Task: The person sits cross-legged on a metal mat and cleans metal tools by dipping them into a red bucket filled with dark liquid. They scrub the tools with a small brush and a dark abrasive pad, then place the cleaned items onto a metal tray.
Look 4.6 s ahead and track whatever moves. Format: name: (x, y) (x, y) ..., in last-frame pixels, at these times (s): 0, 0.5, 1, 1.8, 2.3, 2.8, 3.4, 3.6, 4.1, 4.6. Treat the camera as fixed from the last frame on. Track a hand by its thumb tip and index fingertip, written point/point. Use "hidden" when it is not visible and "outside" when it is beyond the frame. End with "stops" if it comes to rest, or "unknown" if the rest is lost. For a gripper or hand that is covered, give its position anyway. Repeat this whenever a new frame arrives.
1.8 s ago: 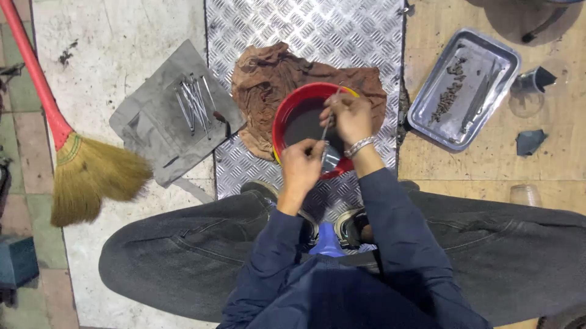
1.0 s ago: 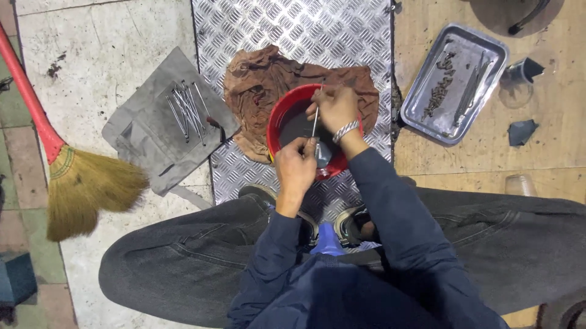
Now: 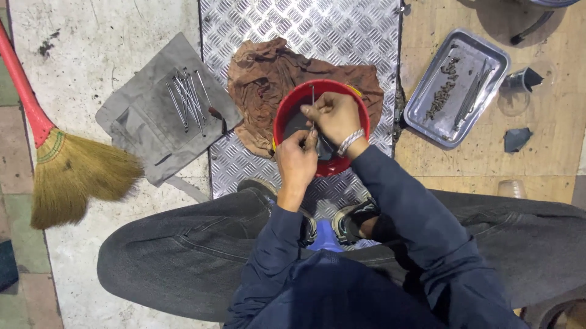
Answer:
thin metal spoke: (313, 121) (315, 125) (323, 126) (304, 144) (306, 143) (312, 144) (336, 119) (366, 96) (338, 124) (350, 91)
small blue-gray sandpaper piece: (322, 146) (322, 142) (332, 145) (304, 128) (308, 128) (313, 127) (340, 141) (354, 161) (300, 128) (296, 123)
left hand: (312, 133)/(315, 140) (311, 131)/(317, 140) (323, 133)/(328, 140) (292, 118)/(298, 121) (297, 119)/(303, 123) (303, 119)/(307, 122) (332, 132)/(334, 134) (346, 150)/(348, 151) (290, 121)/(291, 123) (285, 122)/(291, 112)
right hand: (305, 111)/(311, 114) (308, 108)/(307, 113) (309, 105)/(306, 113) (315, 169)/(310, 174) (320, 165)/(312, 173) (324, 167)/(320, 175) (334, 109)/(332, 106) (386, 65)/(386, 68) (334, 123)/(330, 116) (376, 82)/(377, 77)

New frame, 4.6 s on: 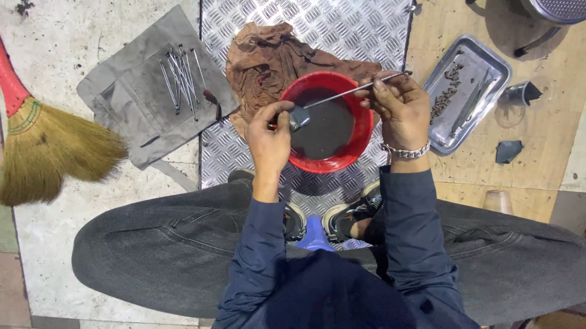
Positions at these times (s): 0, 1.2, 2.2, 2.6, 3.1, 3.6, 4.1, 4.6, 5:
thin metal spoke: (355, 90) (307, 113) (337, 100) (338, 101) hidden hidden hidden hidden (387, 114)
small blue-gray sandpaper piece: (298, 119) (270, 120) (190, 107) (212, 119) (295, 81) (295, 122) (279, 97) (253, 84) (259, 89)
left hand: (286, 116)/(294, 107) (262, 111)/(265, 115) (177, 104)/(184, 106) (197, 109)/(200, 108) (307, 89)/(312, 66) (315, 123)/(320, 114) (311, 100)/(311, 90) (255, 86)/(249, 81) (246, 90)/(246, 88)
right hand: (383, 83)/(383, 78) (307, 117)/(307, 110) (332, 100)/(333, 99) (331, 100)/(334, 100) (439, 64)/(453, 60) (447, 118)/(459, 117) (457, 123)/(459, 129) (451, 103)/(444, 104) (394, 138)/(396, 130)

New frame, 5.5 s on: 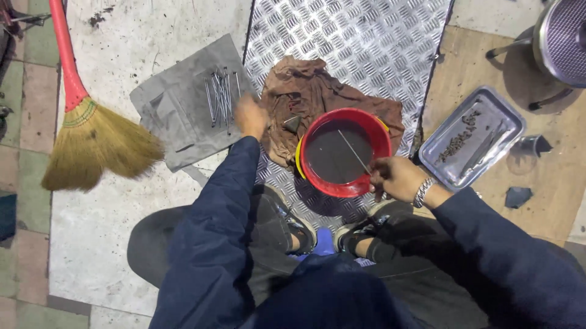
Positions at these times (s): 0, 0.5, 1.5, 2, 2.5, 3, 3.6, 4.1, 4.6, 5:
thin metal spoke: (358, 157) (376, 149) (364, 154) (357, 141) (357, 138) (357, 124) (363, 123) (357, 127) (351, 130) (349, 112)
red-brown and black sandpaper strip: (247, 105) (233, 109) hidden hidden hidden hidden hidden hidden (352, 140) (362, 114)
red plastic bucket: (346, 153) (346, 153) (346, 153) (343, 137) (345, 133) (346, 120) (352, 127) stops
left hand: (257, 107)/(256, 103) (241, 118)/(226, 104) (287, 112)/(293, 107) (302, 147)/(294, 147) (303, 144)/(301, 142) (304, 132)/(302, 131) (321, 142)/(326, 119) (333, 132)/(334, 124) (344, 143)/(349, 132) (347, 134)/(347, 120)
right hand: (365, 182)/(365, 178) (386, 174)/(385, 170) (380, 168)/(388, 163) (373, 159)/(376, 161) (375, 156)/(374, 155) (374, 143)/(374, 142) (376, 130)/(378, 129) (365, 146)/(366, 148) (371, 160)/(365, 155) (361, 147)/(352, 147)

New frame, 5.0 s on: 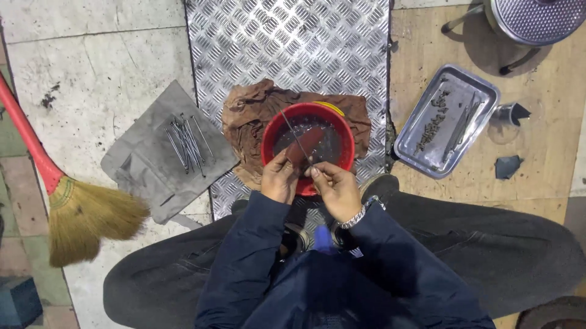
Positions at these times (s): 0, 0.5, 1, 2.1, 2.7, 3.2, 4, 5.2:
thin metal spoke: (297, 140) (295, 142) (297, 142) (303, 166) (292, 137) (298, 156) (295, 150) (292, 142)
red-brown and black sandpaper strip: (303, 147) (314, 153) (315, 156) (309, 144) (312, 148) (308, 148) stops
left hand: (301, 162)/(298, 147) (304, 160)/(303, 156) (306, 154)/(306, 156) (301, 146)/(297, 144) (303, 149)/(299, 149) (299, 149)/(296, 149) (300, 147)/(296, 147) (299, 146)/(295, 145)
right hand: (315, 172)/(308, 173) (310, 172)/(303, 170) (305, 180)/(302, 181) (316, 197)/(314, 191) (309, 167)/(301, 175) (309, 186)/(302, 189) (310, 188)/(307, 172) (305, 176)/(301, 178)

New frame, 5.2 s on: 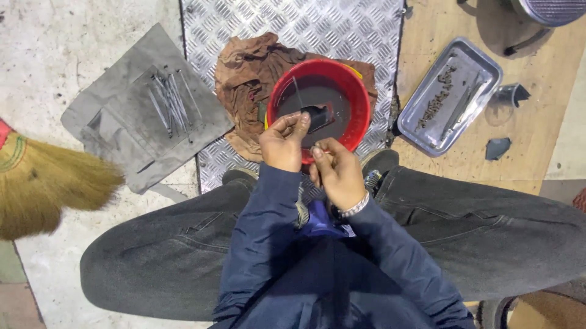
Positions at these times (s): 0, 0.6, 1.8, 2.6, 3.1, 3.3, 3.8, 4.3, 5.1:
thin metal spoke: (302, 111) (306, 129) (312, 139) (310, 148) (303, 116) (306, 134) (312, 139) (304, 115) (305, 120)
right hand: (318, 150)/(311, 152) (323, 162)/(313, 172) (326, 170)/(319, 181) (322, 174)/(321, 171) (319, 148)/(318, 152) (323, 168)/(315, 179) (326, 169)/(319, 184) (319, 145)/(317, 160) (321, 153)/(321, 154)

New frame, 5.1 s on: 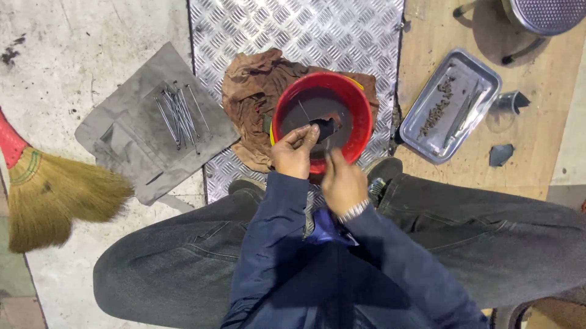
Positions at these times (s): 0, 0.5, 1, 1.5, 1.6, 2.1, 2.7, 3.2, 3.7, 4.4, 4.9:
thin metal spoke: (311, 127) (311, 120) (314, 150) (316, 140) (311, 119) (314, 131) (316, 138) (309, 112) (312, 132) (325, 122) (340, 176)
red-brown and black sandpaper strip: (326, 127) (328, 126) (318, 125) (324, 126) (328, 124) (323, 123) (322, 125) (323, 124) (319, 124) (338, 125) (359, 159)
left hand: (319, 128)/(311, 126) (323, 128)/(314, 127) (308, 125)/(303, 124) (316, 127)/(308, 127) (319, 127)/(313, 126) (313, 124)/(307, 122) (314, 125)/(309, 122) (315, 124)/(309, 122) (310, 124)/(304, 120) (327, 131)/(323, 124) (346, 162)/(344, 147)
right hand: (328, 160)/(328, 160) (323, 156)/(327, 153) (327, 189)/(326, 178) (321, 170)/(328, 174) (321, 149)/(325, 156) (325, 155)/(321, 173) (325, 158)/(323, 173) (324, 138)/(319, 153) (325, 156)/(329, 174) (327, 136)/(329, 139) (353, 150)/(346, 126)

